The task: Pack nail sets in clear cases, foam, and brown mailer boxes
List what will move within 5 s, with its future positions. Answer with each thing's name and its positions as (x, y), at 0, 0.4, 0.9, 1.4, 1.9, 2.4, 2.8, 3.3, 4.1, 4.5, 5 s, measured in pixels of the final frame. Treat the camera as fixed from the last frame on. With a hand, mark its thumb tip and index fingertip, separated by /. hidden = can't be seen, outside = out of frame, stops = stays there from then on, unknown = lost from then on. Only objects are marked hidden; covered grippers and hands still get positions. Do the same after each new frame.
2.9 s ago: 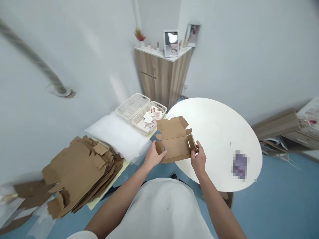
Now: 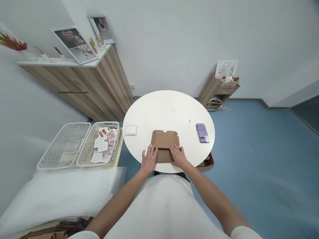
brown cardboard mailer box: (164, 146) (164, 147) (162, 148) (162, 147) (159, 147) (159, 145) (164, 143) (164, 143) (170, 141) (175, 137) (178, 131)
left hand: (154, 161)/(158, 149) (150, 156)/(147, 151) (152, 154)/(150, 151) (148, 157)/(149, 153) (151, 162)/(146, 147) (153, 164)/(152, 145) (159, 162)/(156, 142) (161, 162)/(156, 142) (165, 156)/(157, 143) (165, 146)/(162, 143) (170, 141)/(168, 140)
right hand: (173, 162)/(169, 147) (171, 164)/(169, 148) (165, 168)/(166, 148) (164, 169)/(165, 147) (164, 166)/(164, 146) (165, 162)/(166, 146) (181, 151)/(184, 147) (175, 153)/(175, 148) (178, 154)/(181, 147) (183, 151)/(183, 145) (189, 146)/(188, 142)

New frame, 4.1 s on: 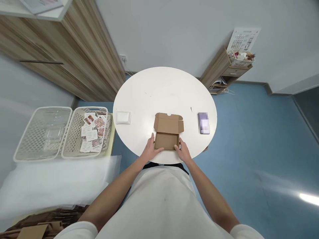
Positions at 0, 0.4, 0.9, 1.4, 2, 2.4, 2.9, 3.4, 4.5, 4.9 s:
brown cardboard mailer box: (167, 132) (173, 128) (178, 121) (178, 121) (178, 121) (178, 121) (178, 121) (178, 121) (178, 121) (171, 124)
white foam-wrapped nail case: (123, 118) (123, 118) (123, 118) (123, 118) (123, 118) (124, 118) (135, 130) (167, 128) (176, 131) (163, 135)
left hand: (162, 148)/(153, 134) (162, 138)/(159, 134) (168, 133)/(165, 130) (161, 138)/(158, 134) (126, 132)/(120, 127) (123, 123)/(118, 116) (128, 132)/(129, 129) (163, 135)/(160, 126) (173, 137)/(172, 130) (164, 137)/(161, 132)
right hand: (176, 146)/(179, 138) (182, 143)/(181, 136) (188, 138)/(187, 133) (187, 142)/(192, 132) (146, 147)/(144, 140) (126, 125)/(132, 116) (138, 131)/(140, 129) (173, 132)/(173, 128) (184, 134)/(183, 128) (182, 133)/(180, 131)

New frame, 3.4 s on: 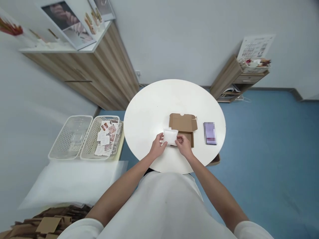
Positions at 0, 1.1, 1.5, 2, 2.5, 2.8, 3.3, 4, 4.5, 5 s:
brown cardboard mailer box: (183, 129) (183, 129) (176, 133) (165, 135) (167, 135) (167, 134) (165, 138) (163, 149) (160, 151) (158, 153)
white foam-wrapped nail case: (170, 137) (180, 140) (168, 144) (168, 144) (168, 144) (168, 144) (168, 144) hidden hidden hidden
left hand: (165, 143)/(164, 134) (176, 146)/(176, 139) (167, 146)/(165, 140) (155, 148)/(155, 143) (152, 138)/(154, 139) (149, 123)/(157, 129) (145, 128)/(156, 132) (155, 158)/(155, 148) (152, 164)/(152, 148) (148, 152)/(147, 142)
right hand: (175, 141)/(176, 138) (188, 144)/(187, 138) (186, 143)/(185, 140) (173, 146)/(175, 142) (185, 134)/(183, 134) (185, 121)/(178, 129) (187, 130)/(176, 130) (167, 163)/(172, 150) (172, 168)/(174, 150) (172, 150)/(170, 146)

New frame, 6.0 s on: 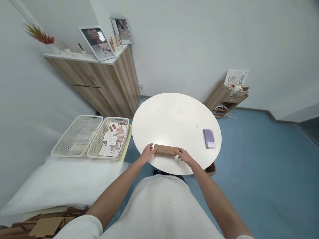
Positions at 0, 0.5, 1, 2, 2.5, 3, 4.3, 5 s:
brown cardboard mailer box: (166, 151) (170, 154) (172, 157) (226, 159) (238, 160) (230, 159) hidden hidden
left hand: (156, 147)/(154, 144) (161, 160)/(161, 150) (166, 159)/(161, 153) (219, 162)/(211, 152) (233, 169)/(226, 160) (221, 175)/(212, 167) (122, 178)/(120, 173) (113, 145)/(111, 146)
right hand: (176, 150)/(175, 149) (182, 153)/(180, 150) (185, 161)/(188, 156) (232, 163)/(232, 158) (246, 174)/(246, 170) (233, 164)/(233, 158) (129, 155)/(128, 153) (115, 146)/(114, 145)

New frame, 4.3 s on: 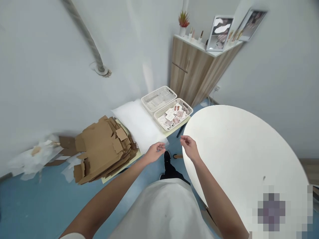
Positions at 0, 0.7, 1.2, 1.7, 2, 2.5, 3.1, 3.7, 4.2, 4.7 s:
press-on nail set card: hidden (168, 118) (168, 118) (168, 118) (167, 114) (164, 138) (217, 173) (228, 176) (223, 179) (228, 185)
left hand: (165, 150)/(165, 145) (170, 122)/(168, 121) (169, 123)/(168, 121) (170, 119)/(167, 118) (165, 117)/(161, 110) (163, 135)/(163, 130) (215, 169)/(211, 166) (226, 171)/(224, 171) (225, 173)/(223, 171) (216, 187)/(232, 174)
right hand: (182, 140)/(180, 138) (170, 123)/(170, 122) (170, 123)/(170, 121) (169, 123)/(169, 121) (168, 119)/(171, 113) (169, 146)/(175, 138) (220, 179)/(218, 179) (223, 189)/(238, 183) (219, 189)/(232, 178) (222, 195)/(234, 184)

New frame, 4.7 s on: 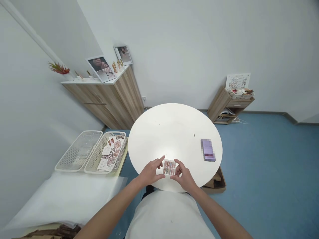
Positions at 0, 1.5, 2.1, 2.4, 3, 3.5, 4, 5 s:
press-on nail set card: (169, 167) (139, 160) (138, 156) (138, 150) (138, 147) stops
left hand: (164, 178)/(166, 157) (134, 167)/(137, 155) (132, 170)/(137, 162) (133, 164)/(137, 156) (134, 161)/(136, 152) (135, 163)/(137, 153) (137, 175)/(137, 166) (94, 228)/(97, 212)
right hand: (172, 178)/(174, 161) (144, 166)/(145, 155) (139, 171)/(140, 161) (138, 164)/(140, 156) (138, 160)/(141, 152) (139, 162)/(141, 152) (145, 173)/(146, 160) (125, 205)/(121, 196)

